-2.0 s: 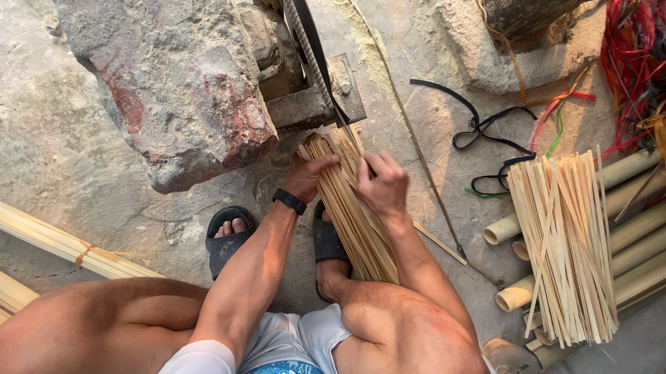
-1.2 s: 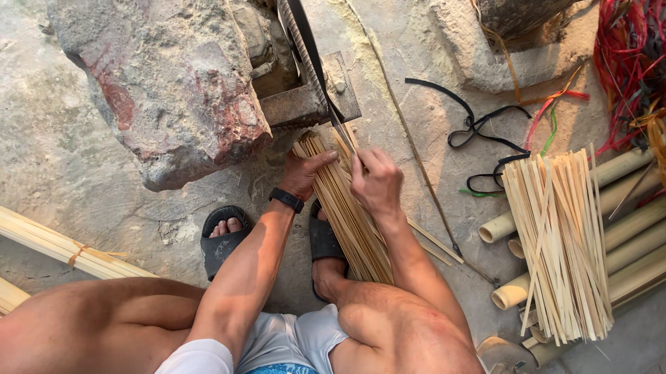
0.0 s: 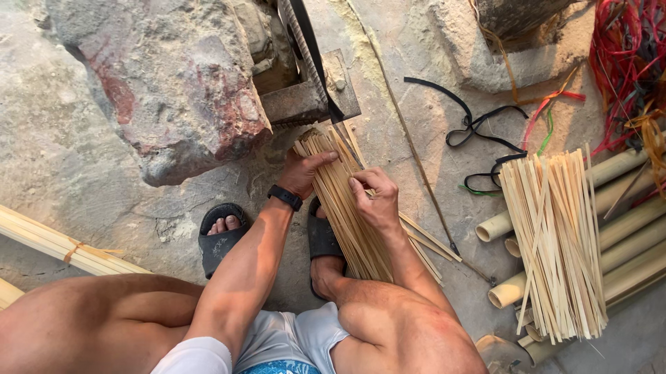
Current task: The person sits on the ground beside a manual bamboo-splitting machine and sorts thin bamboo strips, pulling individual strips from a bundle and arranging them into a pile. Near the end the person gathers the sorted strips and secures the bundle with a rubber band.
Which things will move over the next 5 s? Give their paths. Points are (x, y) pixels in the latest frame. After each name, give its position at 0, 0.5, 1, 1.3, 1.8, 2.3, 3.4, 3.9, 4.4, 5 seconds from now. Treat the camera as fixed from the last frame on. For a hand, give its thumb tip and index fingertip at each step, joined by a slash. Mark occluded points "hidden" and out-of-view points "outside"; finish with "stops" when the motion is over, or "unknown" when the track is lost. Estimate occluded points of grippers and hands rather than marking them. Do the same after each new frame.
right hand: (352, 178)/(351, 176) (341, 131)/(341, 132) (359, 163)/(357, 161) (341, 133)/(340, 132) (357, 157)/(356, 154) (361, 171)/(364, 161) (345, 138)/(344, 137) (355, 174)/(354, 171) (358, 160)/(358, 153) (345, 139)/(345, 137)

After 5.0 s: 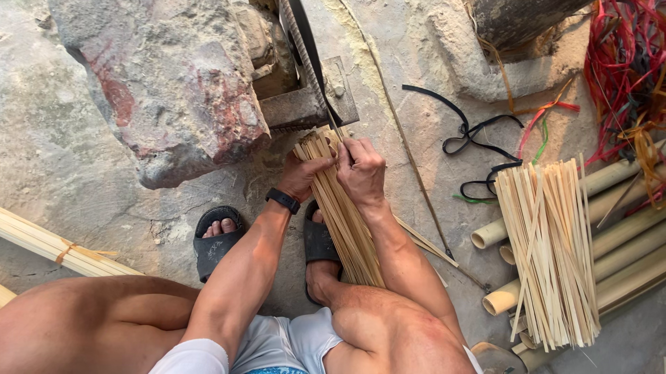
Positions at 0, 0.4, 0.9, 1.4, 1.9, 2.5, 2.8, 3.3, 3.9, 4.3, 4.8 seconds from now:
right hand: (343, 145)/(343, 143) (349, 185)/(350, 183) (342, 142)/(342, 142) (349, 183)/(351, 178) (347, 147)/(348, 149) (356, 179)/(354, 177) (342, 145)/(341, 140) (348, 180)/(348, 175) (355, 171)/(359, 164) (353, 181)/(351, 178) (345, 154)/(349, 156)

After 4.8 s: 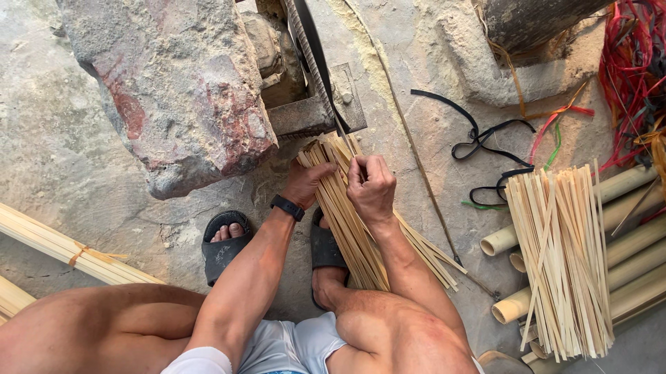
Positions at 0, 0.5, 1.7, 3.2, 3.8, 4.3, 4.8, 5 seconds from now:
single thin bamboo strip: hidden hidden hidden hidden (364, 163) (379, 200) (413, 210) (413, 210)
right hand: (353, 161)/(357, 163) (362, 196)/(364, 195) (351, 195)/(355, 195) (374, 204)/(382, 198) (357, 158)/(358, 161) (364, 197)/(370, 190) (348, 145)/(348, 146) (350, 147)/(350, 149)

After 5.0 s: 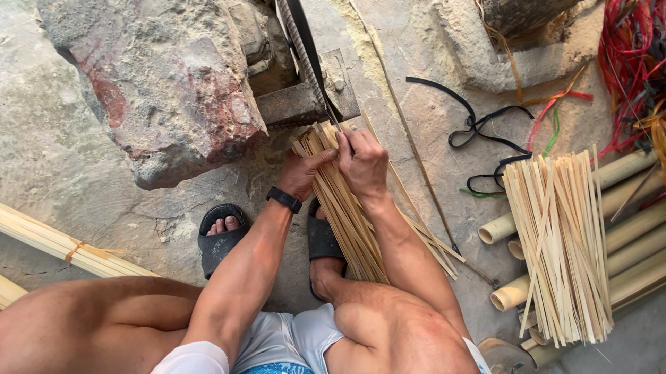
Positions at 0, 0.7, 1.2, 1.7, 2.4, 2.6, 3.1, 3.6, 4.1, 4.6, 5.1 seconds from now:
right hand: (343, 136)/(343, 138) (345, 136)/(344, 135) (357, 167)/(357, 160) (348, 144)/(349, 143) (355, 155)/(353, 153) (351, 155)/(351, 154) (361, 174)/(364, 168) (342, 141)/(342, 138) (359, 170)/(357, 163) (350, 150)/(350, 148) (360, 161)/(358, 152)

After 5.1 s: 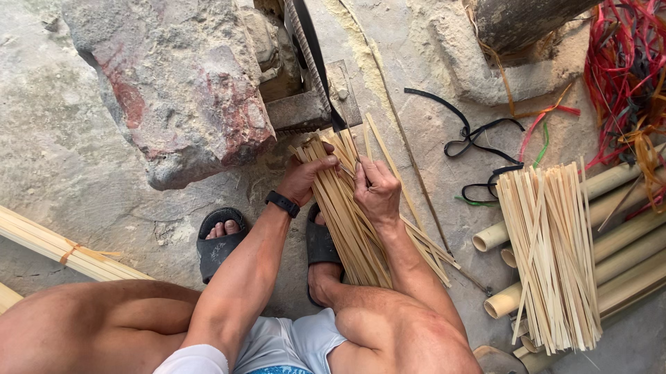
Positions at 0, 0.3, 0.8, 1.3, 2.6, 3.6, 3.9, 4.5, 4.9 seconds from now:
right hand: (361, 168)/(360, 159) (350, 155)/(349, 154) (357, 186)/(361, 177) (345, 150)/(345, 149) (357, 168)/(358, 163) (355, 178)/(351, 176) (342, 143)/(341, 146) (354, 163)/(353, 157) (364, 174)/(364, 171)

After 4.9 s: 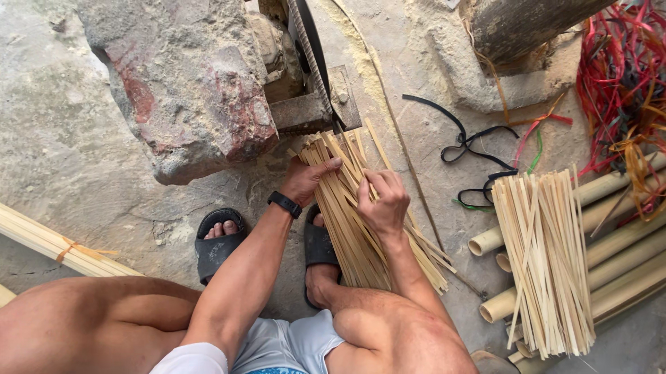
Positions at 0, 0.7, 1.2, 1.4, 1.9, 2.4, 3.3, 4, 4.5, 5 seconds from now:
right hand: (363, 176)/(363, 172) (355, 166)/(356, 165) (346, 147)/(345, 147) (351, 162)/(351, 157) (344, 147)/(343, 149) (352, 178)/(350, 179) (348, 158)/(349, 156) (348, 157)/(346, 158) (349, 191)/(349, 187) (351, 166)/(352, 162)

